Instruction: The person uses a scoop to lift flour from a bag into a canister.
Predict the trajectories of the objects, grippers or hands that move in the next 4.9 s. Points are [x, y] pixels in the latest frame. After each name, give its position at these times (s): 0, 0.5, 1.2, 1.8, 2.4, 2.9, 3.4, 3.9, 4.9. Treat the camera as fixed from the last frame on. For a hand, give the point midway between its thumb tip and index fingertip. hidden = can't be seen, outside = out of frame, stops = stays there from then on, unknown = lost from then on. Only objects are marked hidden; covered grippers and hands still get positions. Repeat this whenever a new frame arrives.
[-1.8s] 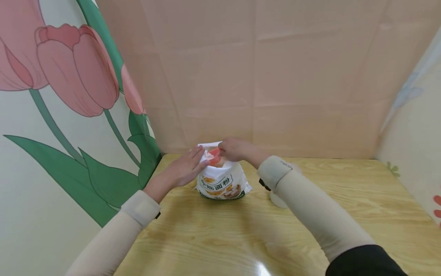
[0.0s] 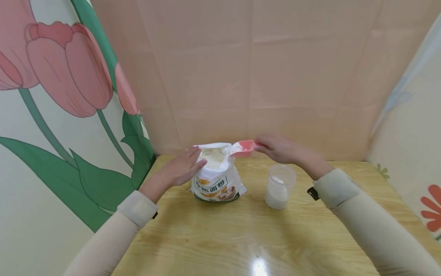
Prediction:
pink plastic scoop: [246, 148] [263, 150] [283, 157] [294, 165] [292, 169] [288, 165] [275, 157] [249, 151] [218, 158]
right hand: [264, 150] [282, 153] [303, 160] [314, 168] [311, 167] [308, 165] [295, 160] [270, 154] [235, 156]

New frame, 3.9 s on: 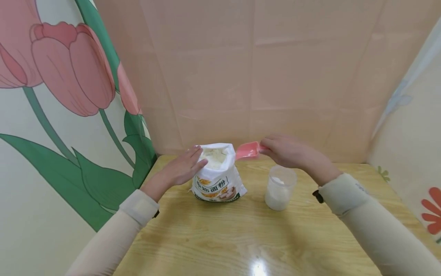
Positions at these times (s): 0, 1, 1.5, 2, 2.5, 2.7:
pink plastic scoop: [249, 150] [219, 158] [214, 162] [210, 163] [213, 161] [216, 157]
right hand: [271, 153] [235, 155] [227, 162] [222, 164] [228, 159] [233, 156]

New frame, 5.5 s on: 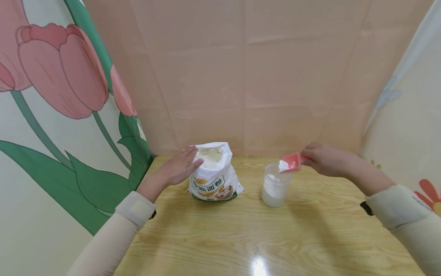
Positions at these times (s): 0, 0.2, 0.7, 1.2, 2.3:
pink plastic scoop: [291, 163] [292, 163] [287, 161] [268, 151] [222, 150]
right hand: [310, 165] [311, 165] [305, 160] [288, 153] [239, 148]

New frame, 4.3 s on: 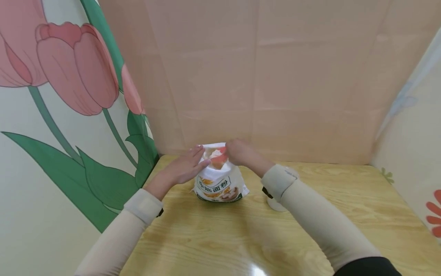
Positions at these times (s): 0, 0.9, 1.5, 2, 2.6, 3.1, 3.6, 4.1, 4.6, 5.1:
pink plastic scoop: [220, 154] [236, 148] [264, 151] [284, 158] [298, 165] [301, 169] [295, 170] [293, 164] [286, 160] [258, 154]
right hand: [239, 154] [254, 153] [284, 156] [304, 161] [319, 170] [323, 174] [317, 169] [313, 161] [307, 162] [281, 156]

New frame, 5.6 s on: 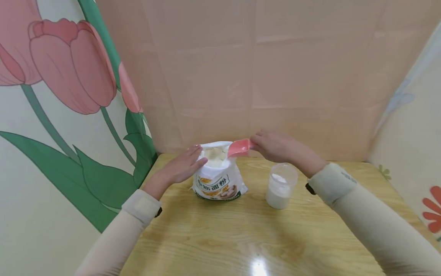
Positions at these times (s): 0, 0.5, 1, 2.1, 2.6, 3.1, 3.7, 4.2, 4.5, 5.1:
pink plastic scoop: [240, 148] [227, 152] [218, 158] [213, 160] [214, 156] [219, 152] [229, 149] [247, 148] [257, 148] [282, 153]
right hand: [261, 149] [245, 150] [234, 156] [222, 161] [228, 157] [237, 152] [247, 151] [267, 153] [279, 153] [303, 159]

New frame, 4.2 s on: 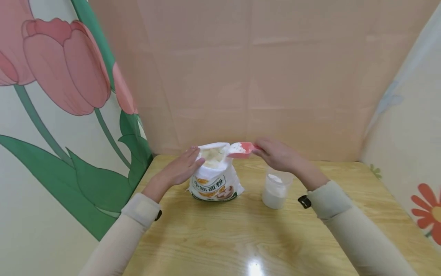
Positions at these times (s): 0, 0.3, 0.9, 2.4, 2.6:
pink plastic scoop: [243, 150] [253, 149] [278, 154] [289, 163] [289, 162]
right hand: [263, 154] [274, 153] [298, 159] [307, 161] [309, 161]

